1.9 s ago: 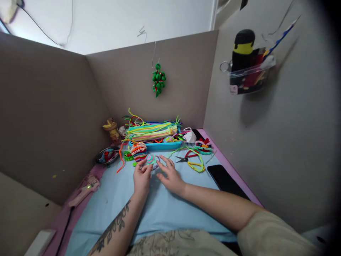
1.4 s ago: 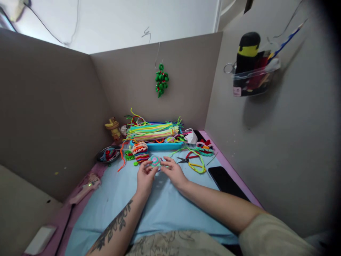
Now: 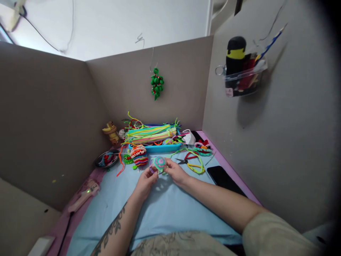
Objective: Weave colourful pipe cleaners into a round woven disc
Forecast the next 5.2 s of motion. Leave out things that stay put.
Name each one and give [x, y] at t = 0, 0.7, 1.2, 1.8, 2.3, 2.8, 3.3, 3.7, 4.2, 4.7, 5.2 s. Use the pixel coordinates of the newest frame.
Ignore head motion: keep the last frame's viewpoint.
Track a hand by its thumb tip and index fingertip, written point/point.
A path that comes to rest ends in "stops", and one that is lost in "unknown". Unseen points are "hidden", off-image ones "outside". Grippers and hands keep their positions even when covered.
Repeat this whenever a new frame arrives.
woven pipe cleaner disc: [160, 164] [160, 168] [159, 172] [153, 172] [154, 175] [156, 168] [155, 170] [154, 171] stops
bundle of pastel pipe cleaners: [152, 133] [152, 133] [152, 133] [152, 133] [152, 133] [152, 133] [152, 133] [152, 133] [151, 121] [152, 134] [151, 128]
left hand: [159, 173]/[157, 171] [159, 176]/[159, 176] [146, 165]/[157, 164] [147, 166]/[156, 167] [148, 166]/[152, 166] [154, 170]/[150, 164] [153, 171]/[149, 165] [151, 170]/[149, 167] stops
right hand: [162, 166]/[160, 166] [164, 166]/[161, 168] [163, 166]/[159, 168] [160, 169]/[159, 169] [161, 170]/[162, 169] [162, 169]/[163, 166] [165, 126]/[165, 124] [161, 131]/[158, 122] [163, 118]/[162, 114] [164, 134]/[161, 128] [162, 132]/[162, 129]

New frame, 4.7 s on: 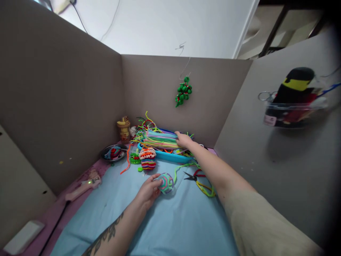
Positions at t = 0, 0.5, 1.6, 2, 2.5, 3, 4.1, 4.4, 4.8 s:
green pipe cleaner: hidden hidden hidden hidden hidden hidden [159, 131] [160, 132] [166, 116]
bundle of blue and purple pipe cleaners: [167, 131] [167, 131] [167, 131] [167, 131] [167, 131] [168, 112] [168, 113] [168, 118] [167, 116]
left hand: [163, 180]/[160, 175] [162, 179]/[159, 174] [157, 175]/[157, 170] [152, 174]/[153, 170] [154, 178]/[152, 176] stops
right hand: [177, 142]/[175, 135] [176, 139]/[176, 136] [171, 151]/[172, 146] [169, 140]/[171, 136] [172, 133]/[171, 132] [173, 135]/[173, 132] [169, 135]/[168, 135] [168, 136]/[168, 136] [175, 117]/[174, 115]

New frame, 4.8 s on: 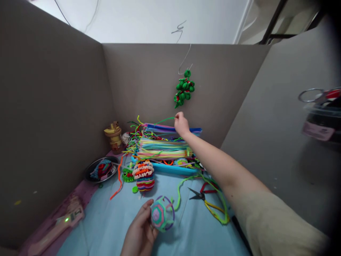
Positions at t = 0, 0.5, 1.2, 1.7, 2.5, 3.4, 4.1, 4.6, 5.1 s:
woven pipe cleaner disc: [162, 214] [156, 207] [155, 209] [152, 203] [163, 207] [171, 211] [170, 209] [173, 210] [169, 208]
green pipe cleaner: [164, 119] hidden hidden [118, 116] [166, 219] [183, 190] [176, 192] [184, 192] [181, 202]
bundle of blue and purple pipe cleaners: [170, 130] [170, 130] [161, 136] [171, 139] [187, 144] stops
left hand: [153, 206]/[152, 199] [147, 202]/[147, 194] [146, 204]/[146, 194] [149, 206]/[142, 189] [166, 215]/[155, 188] [162, 211]/[154, 193] [165, 215]/[163, 196] [162, 211]/[158, 194] [163, 211]/[159, 194]
right hand: [175, 121]/[174, 118] [173, 97]/[166, 98] [166, 137]/[165, 135] [143, 121]/[133, 117] [177, 217]/[172, 215] [178, 205]/[173, 196] [175, 196]/[173, 196] [178, 196]/[179, 196] [179, 188]/[173, 189]

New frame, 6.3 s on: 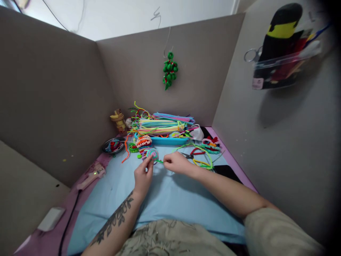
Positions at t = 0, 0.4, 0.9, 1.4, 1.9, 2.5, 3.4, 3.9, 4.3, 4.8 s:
green pipe cleaner: [162, 162] [164, 163] [175, 170] [178, 175] [177, 175] [174, 175] [175, 177] [175, 176] stops
left hand: [153, 163]/[153, 155] [156, 164]/[154, 155] [156, 165]/[156, 156] [159, 168]/[161, 158] [158, 165]/[158, 157] [157, 164]/[155, 155] [156, 162]/[147, 152] stops
right hand: [166, 163]/[165, 167] [162, 163]/[162, 165] [161, 164]/[163, 165] [164, 163]/[164, 163] [163, 164]/[161, 163] [163, 165]/[157, 158] [161, 167]/[158, 161] stops

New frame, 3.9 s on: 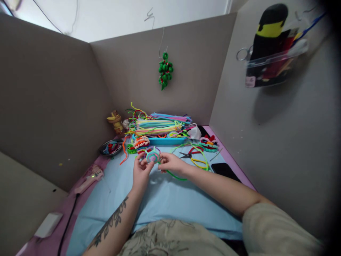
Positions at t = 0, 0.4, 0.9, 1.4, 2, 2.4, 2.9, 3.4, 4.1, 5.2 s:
green pipe cleaner: [173, 176] [173, 175] [172, 175] [173, 176] [161, 160] [160, 159] [161, 162] [159, 163] stops
left hand: [153, 162]/[145, 153] [154, 163]/[145, 154] [154, 162]/[145, 154] [155, 162]/[146, 154] [154, 161]/[147, 153] [154, 161]/[147, 154] [155, 162]/[149, 156] [155, 162]/[150, 155] stops
right hand: [158, 169]/[155, 163] [158, 168]/[155, 161] [157, 168]/[156, 160] [156, 166]/[161, 160] [157, 166]/[156, 160] [160, 163]/[157, 160] [161, 162]/[161, 164] [161, 164]/[160, 165] [161, 162]/[161, 165] [159, 161]/[162, 163]

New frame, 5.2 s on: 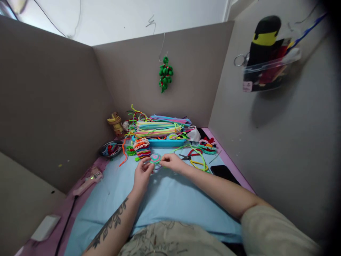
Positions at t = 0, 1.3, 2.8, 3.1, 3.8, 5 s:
woven pipe cleaner disc: [155, 161] [154, 162] [157, 162] [159, 162] [162, 158] [169, 153]
green pipe cleaner: [157, 163] [155, 162] [172, 167] [173, 168] [171, 175] [157, 167]
left hand: [155, 164]/[151, 159] [150, 162]/[147, 159] [153, 163]/[150, 160] [154, 165]/[152, 160] [155, 164]/[152, 159] [134, 157]/[143, 156]
right hand: [159, 163]/[162, 165] [164, 163]/[161, 164] [171, 156]/[169, 158] [168, 158]/[167, 162] [163, 165]/[163, 167] [174, 155]/[174, 154]

